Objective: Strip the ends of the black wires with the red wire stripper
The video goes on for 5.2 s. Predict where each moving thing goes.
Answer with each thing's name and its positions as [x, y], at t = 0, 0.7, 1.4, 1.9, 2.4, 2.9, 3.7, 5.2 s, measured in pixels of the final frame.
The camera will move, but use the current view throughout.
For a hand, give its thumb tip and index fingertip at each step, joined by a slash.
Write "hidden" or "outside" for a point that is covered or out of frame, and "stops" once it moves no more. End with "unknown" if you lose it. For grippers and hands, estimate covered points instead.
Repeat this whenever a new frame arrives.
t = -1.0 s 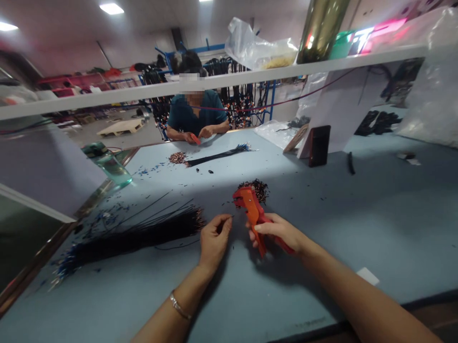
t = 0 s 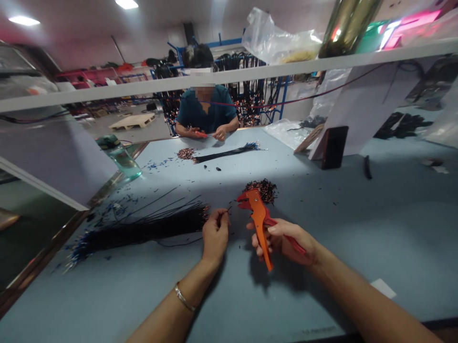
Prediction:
red and orange wire stripper: [260, 218] [257, 224] [257, 224] [258, 225] [258, 225] [258, 226] [256, 226] [243, 232]
left hand: [227, 212]/[230, 216] [230, 213]/[235, 214] [230, 215]/[234, 217] [230, 215]/[233, 216] [231, 215]/[234, 217] [230, 216]/[233, 217] [228, 214]/[232, 216] [241, 222]/[239, 221]
right hand: [268, 231]/[252, 227] [267, 244]/[252, 238] [265, 248]/[254, 242] [260, 251]/[257, 246] [265, 251]/[255, 245] [262, 252]/[257, 248] [254, 251]/[262, 255] [259, 237]/[250, 221]

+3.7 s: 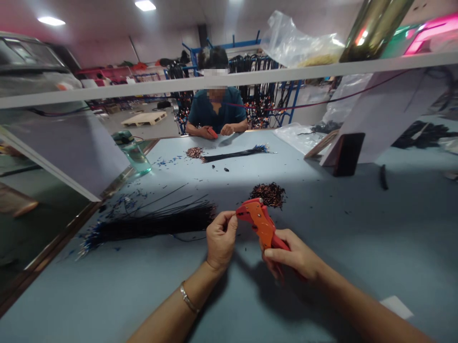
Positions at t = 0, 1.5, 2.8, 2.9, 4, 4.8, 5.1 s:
red and orange wire stripper: [265, 229] [251, 234] [256, 230] [255, 230] [287, 202] [284, 225] [271, 239]
left hand: [236, 215]/[240, 217] [249, 223]/[247, 222] [259, 231]/[257, 230] [258, 230]/[256, 230] [243, 216]/[244, 222] [230, 209]/[231, 217] [232, 209]/[234, 215]
right hand: [262, 254]/[270, 259] [266, 241]/[257, 223] [272, 242]/[261, 226] [273, 243]/[261, 229] [282, 220]/[274, 214] [305, 240]/[292, 228] [290, 248]/[280, 235]

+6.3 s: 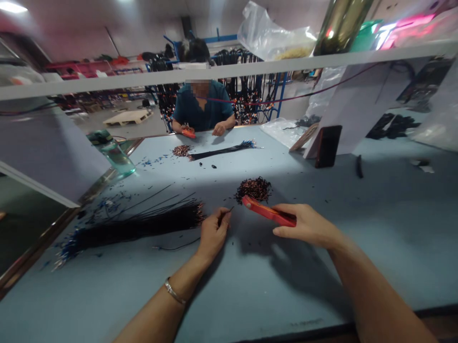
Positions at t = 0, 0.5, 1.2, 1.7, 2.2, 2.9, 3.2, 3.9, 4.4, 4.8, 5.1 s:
red and orange wire stripper: [268, 212] [252, 218] [254, 220] [254, 223] [256, 223] [257, 226] [256, 226] [251, 225] stops
left hand: [231, 214]/[234, 216] [223, 211]/[227, 209] [227, 213]/[230, 216] [227, 215]/[232, 215] [228, 217]/[233, 218] [227, 216]/[232, 217] [227, 216]/[231, 216] stops
right hand: [275, 229]/[272, 223] [255, 228]/[246, 227] [261, 237]/[247, 232] [266, 243]/[252, 240] [265, 245]/[253, 242] [262, 250]/[258, 246] [260, 250]/[256, 246] [249, 246]/[257, 252] [243, 244]/[253, 251] [244, 248]/[251, 249] [247, 253]/[249, 249]

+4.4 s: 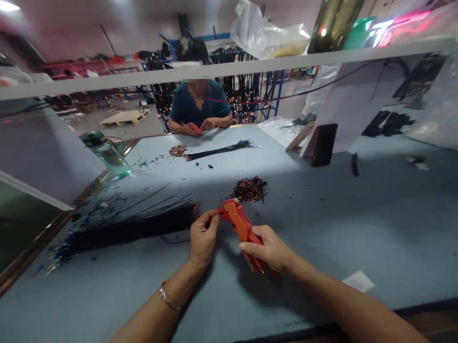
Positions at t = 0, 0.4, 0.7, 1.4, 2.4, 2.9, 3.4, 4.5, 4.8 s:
right hand: [237, 246]/[248, 252] [238, 249]/[245, 250] [240, 254]/[243, 250] [244, 254]/[245, 254] [244, 254]/[246, 256] [240, 251]/[250, 262] [237, 256]/[252, 268] [244, 251]/[242, 248] [248, 247]/[241, 240]

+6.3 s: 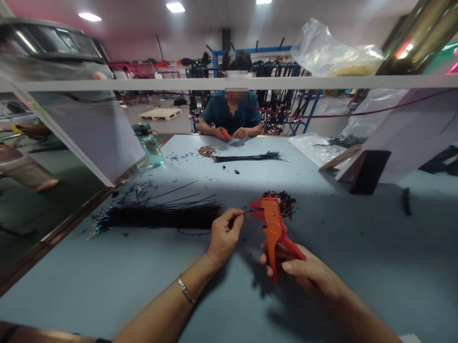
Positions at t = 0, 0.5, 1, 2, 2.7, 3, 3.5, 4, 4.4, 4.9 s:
red and orange wire stripper: [275, 231] [273, 234] [275, 234] [276, 236] [277, 236] [287, 224] [275, 230] [266, 251] [264, 249] [278, 236]
single thin black wire: [245, 212] [246, 214] [246, 215] [246, 215] [246, 216] [246, 215] [238, 211] [256, 229] [249, 219] [251, 223]
left hand: [243, 215]/[247, 218] [245, 217]/[250, 218] [245, 218]/[250, 219] [246, 218]/[251, 220] [246, 218]/[253, 219] [245, 217]/[249, 220] [239, 213]/[242, 216] [255, 232]/[260, 234] [247, 223]/[252, 223] [251, 225]/[253, 233]
right hand: [284, 266]/[267, 249] [281, 270]/[266, 256] [276, 263]/[272, 266] [275, 262]/[275, 268] [269, 259]/[279, 269] [281, 251]/[276, 250] [284, 245]/[283, 225] [269, 271]/[266, 241] [276, 260]/[272, 245] [292, 263]/[269, 244]

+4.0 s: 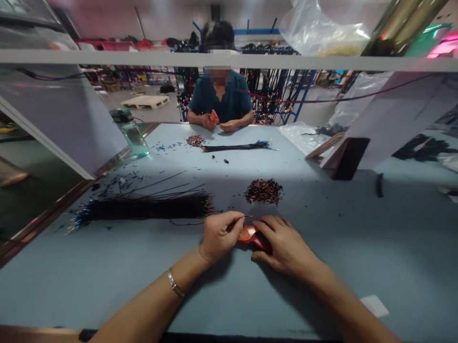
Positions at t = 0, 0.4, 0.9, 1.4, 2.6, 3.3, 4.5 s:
red and orange wire stripper: [253, 236] [251, 234] [263, 221] [260, 228] [252, 228] [254, 228] [297, 204]
single thin black wire: [243, 216] [236, 207] [238, 210] [226, 214] [218, 212] [219, 213] [237, 210]
left hand: [242, 219]/[247, 221] [233, 210]/[239, 211] [237, 212]/[240, 220] [248, 219]/[246, 227] [258, 231]/[253, 233] [255, 228]/[255, 231] [237, 212]/[239, 219]
right hand: [255, 254]/[253, 227] [262, 243]/[259, 231] [275, 245]/[255, 229] [263, 244]/[253, 226] [265, 243]/[255, 222] [266, 241]/[257, 235] [294, 213]/[282, 207]

